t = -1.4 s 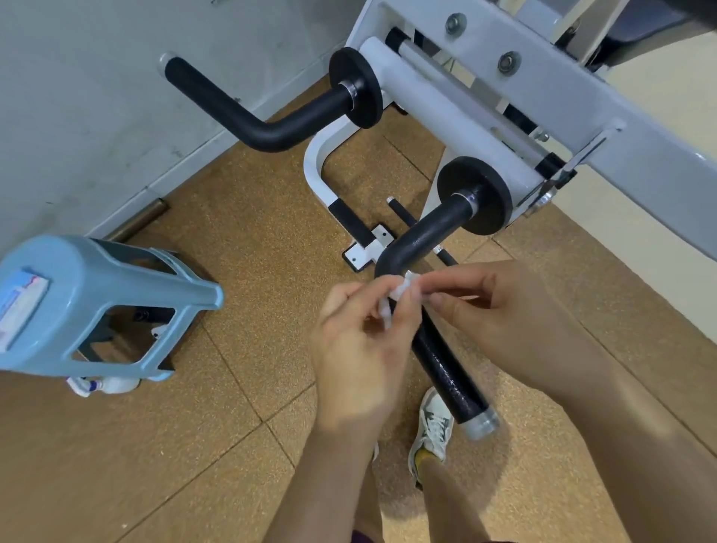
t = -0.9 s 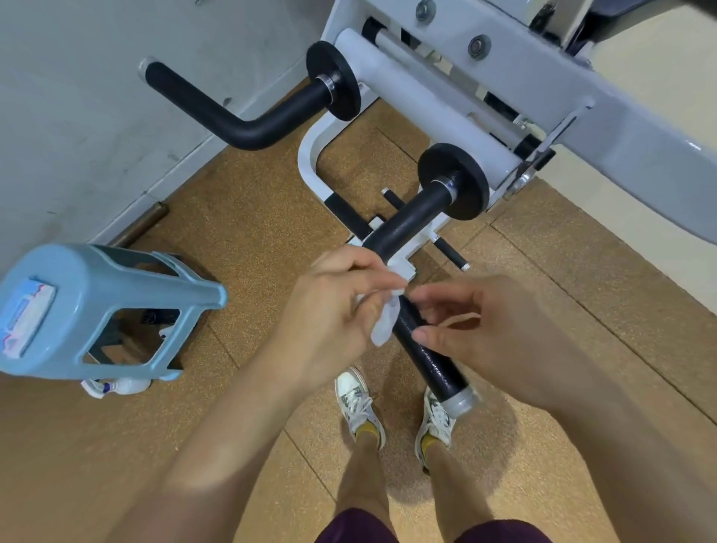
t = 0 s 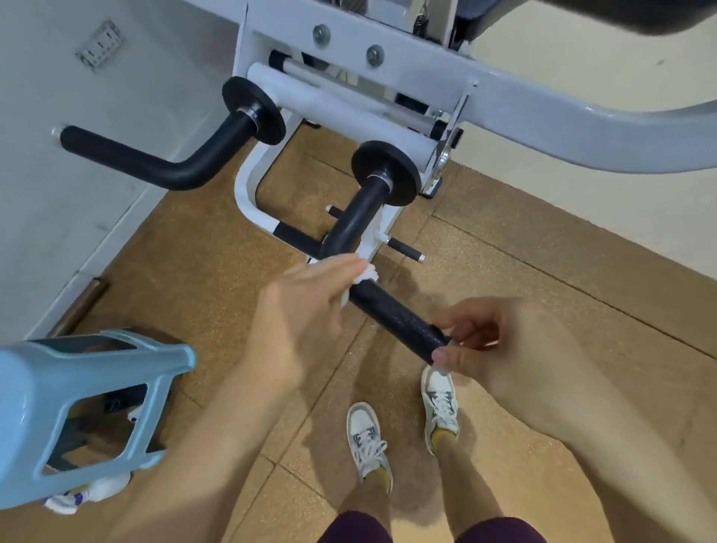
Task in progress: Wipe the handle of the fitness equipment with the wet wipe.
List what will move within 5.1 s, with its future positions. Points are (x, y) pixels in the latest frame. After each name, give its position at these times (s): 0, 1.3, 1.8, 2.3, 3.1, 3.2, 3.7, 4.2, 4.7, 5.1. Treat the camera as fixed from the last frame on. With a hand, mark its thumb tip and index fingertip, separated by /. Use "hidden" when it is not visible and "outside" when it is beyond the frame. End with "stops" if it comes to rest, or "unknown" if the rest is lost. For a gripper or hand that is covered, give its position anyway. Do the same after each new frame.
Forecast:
white wet wipe: (361, 277) (449, 352) (430, 358) (434, 333) (456, 423) (439, 417) (439, 375) (413, 356) (344, 301) (329, 273)
left hand: (339, 286)/(365, 268) (417, 369)/(450, 325) (421, 393)/(431, 350) (407, 405)/(431, 361) (455, 409)/(448, 398) (411, 392)/(413, 387) (427, 367)/(417, 346) (405, 347)/(408, 322) (352, 304)/(341, 272) (327, 275)/(334, 249)
right hand: (430, 352)/(428, 324) (466, 361)/(451, 352) (431, 349)/(433, 349) (436, 340)/(449, 367) (462, 417)/(442, 426) (477, 400)/(449, 399) (467, 366)/(433, 369) (441, 343)/(427, 354) (423, 349)/(419, 345) (394, 311)/(382, 297)

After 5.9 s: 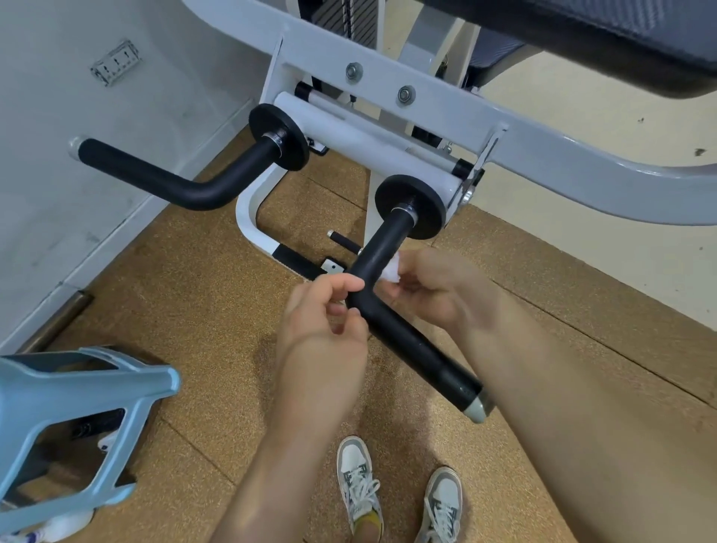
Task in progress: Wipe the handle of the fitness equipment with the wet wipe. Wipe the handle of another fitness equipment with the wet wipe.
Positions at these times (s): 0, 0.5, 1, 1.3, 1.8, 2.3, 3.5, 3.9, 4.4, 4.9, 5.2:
white wet wipe: (391, 269) (414, 238) (406, 199) (386, 200) (381, 201) (382, 221) (465, 446) outside hidden hidden hidden
left hand: (355, 311)/(370, 283) (351, 295)/(374, 268) (413, 225)/(418, 212) (384, 204)/(387, 226) (384, 204)/(391, 214) (389, 206)/(388, 228) (474, 438)/(490, 463) outside unknown
right hand: (390, 278)/(376, 256) (411, 250)/(411, 232) (416, 208)/(399, 232) (435, 236)/(421, 214) (428, 248)/(417, 225) (439, 262)/(423, 250) (506, 360)/(478, 342) outside unknown

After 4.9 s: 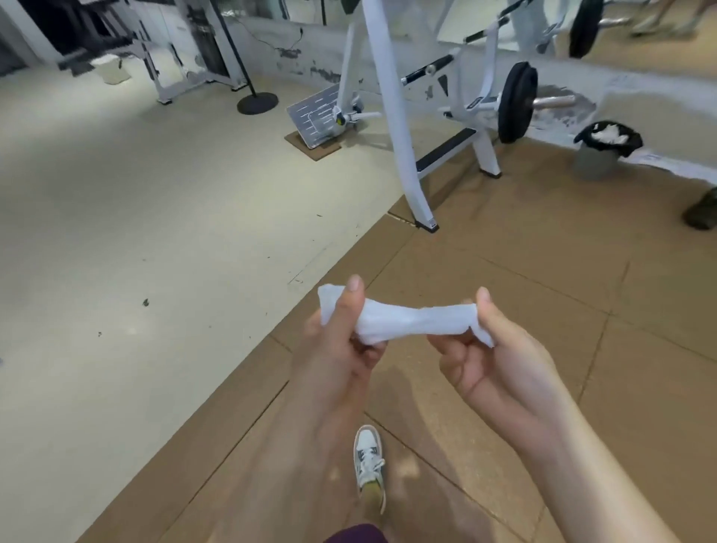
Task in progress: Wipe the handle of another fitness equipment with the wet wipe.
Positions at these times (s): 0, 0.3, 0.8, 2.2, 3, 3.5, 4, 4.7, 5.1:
white wet wipe: (403, 320) (409, 176) (469, 91) (447, 34) (433, 58) (427, 67) (427, 65) (429, 63) (433, 59)
left hand: (361, 280)/(368, 309) (388, 158)/(388, 174) (466, 68)/(466, 75) (436, 32)/(439, 30) (431, 59)/(435, 55) (431, 59)/(428, 49) (430, 62)/(425, 58) (430, 61)/(430, 57) (431, 58)/(431, 53)
right hand: (472, 291)/(443, 309) (447, 161)/(439, 156) (458, 60)/(457, 45) (451, 31)/(451, 29) (431, 58)/(429, 61) (428, 65)/(428, 66) (430, 63)/(427, 67) (434, 59)/(429, 63) (439, 56)/(434, 60)

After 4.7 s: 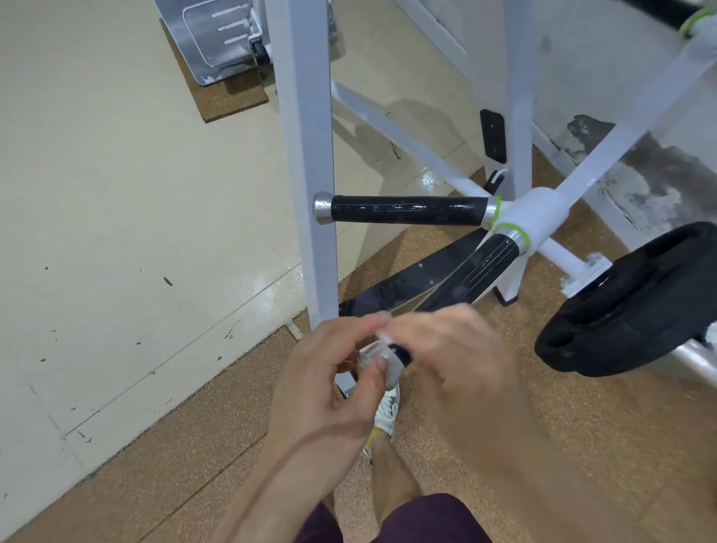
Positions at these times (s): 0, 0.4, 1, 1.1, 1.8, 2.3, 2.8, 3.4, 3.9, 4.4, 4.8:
white wet wipe: (383, 337) (420, 303) (434, 300) (407, 322) (425, 314) (419, 308) (426, 321) (444, 319) (442, 315) (462, 319) (469, 317)
left hand: (383, 359)/(399, 318) (395, 352)/(412, 310) (408, 350)/(418, 305) (407, 352)/(414, 299) (436, 330)/(447, 312) (442, 327)/(428, 281) (385, 331)/(421, 307) (435, 298)/(447, 286) (449, 325)/(469, 281) (455, 302)/(470, 304) (459, 304)/(471, 313)
right hand: (415, 339)/(394, 321) (448, 319)/(425, 302) (446, 307)/(442, 299) (426, 331)/(419, 323) (439, 311)/(426, 298) (446, 295)/(436, 312) (457, 342)/(457, 350) (453, 330)/(462, 316) (435, 338)/(454, 327) (448, 327)/(463, 313) (454, 323)/(460, 316)

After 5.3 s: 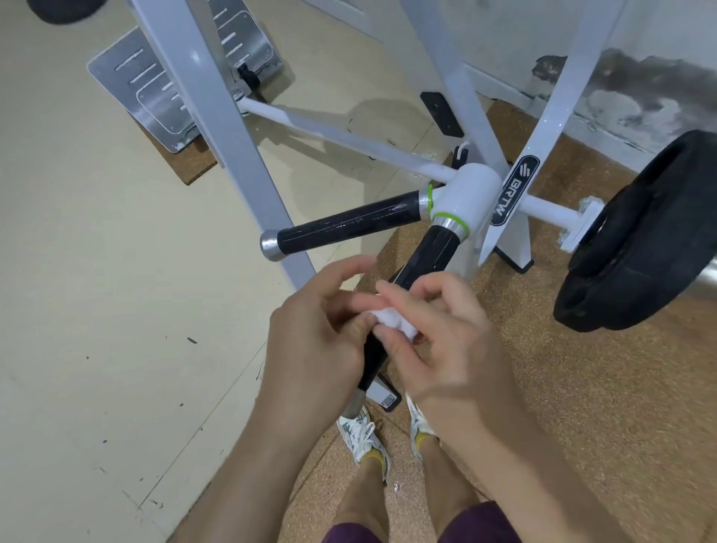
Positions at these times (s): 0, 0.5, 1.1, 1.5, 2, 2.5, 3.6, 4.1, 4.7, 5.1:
white wet wipe: (393, 321) (378, 303) (386, 284) (398, 247) (398, 279) (404, 254) (448, 246) (455, 229) (464, 253) (457, 264)
left hand: (367, 316)/(385, 267) (390, 331)/(379, 279) (389, 335)/(379, 277) (385, 330)/(393, 282) (389, 297)/(404, 265) (385, 309)/(403, 284) (450, 241)/(446, 222) (444, 254)/(472, 247) (427, 273)/(452, 242) (425, 274)/(449, 241)
right hand: (382, 321)/(374, 281) (382, 293)/(377, 296) (382, 278)/(384, 292) (406, 238)/(405, 250) (410, 268)/(394, 275) (440, 252)/(428, 244) (450, 257)/(445, 225) (452, 257)/(453, 221) (452, 254)/(444, 238) (421, 261)/(422, 240)

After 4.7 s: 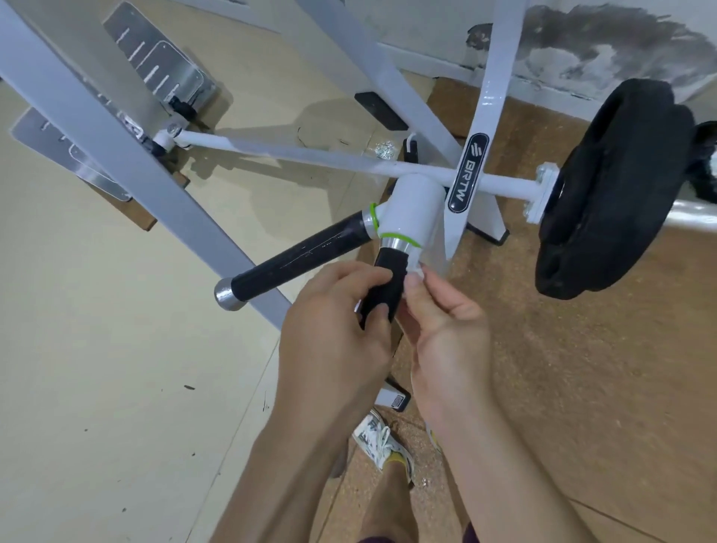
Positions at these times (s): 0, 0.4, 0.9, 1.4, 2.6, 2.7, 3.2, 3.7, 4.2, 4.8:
white wet wipe: (418, 272) (413, 285) (408, 300) (396, 336) (299, 420) (312, 398) (337, 334) (375, 260) (330, 313) (304, 263)
left hand: (382, 305)/(400, 267) (381, 304)/(397, 265) (367, 332)/(382, 299) (352, 377)/(370, 344) (297, 417)/(302, 423) (312, 393)/(321, 404) (341, 325)/(349, 325) (370, 238)/(374, 242) (342, 312)/(311, 271) (309, 312)/(298, 282)
right hand: (406, 275)/(394, 260) (380, 283)/(373, 266) (398, 307)/(404, 290) (391, 353)/(396, 333) (354, 426)/(331, 422) (360, 425)/(333, 425) (374, 362)/(358, 305) (393, 334)/(370, 295) (342, 317)/(323, 280) (319, 202)/(317, 209)

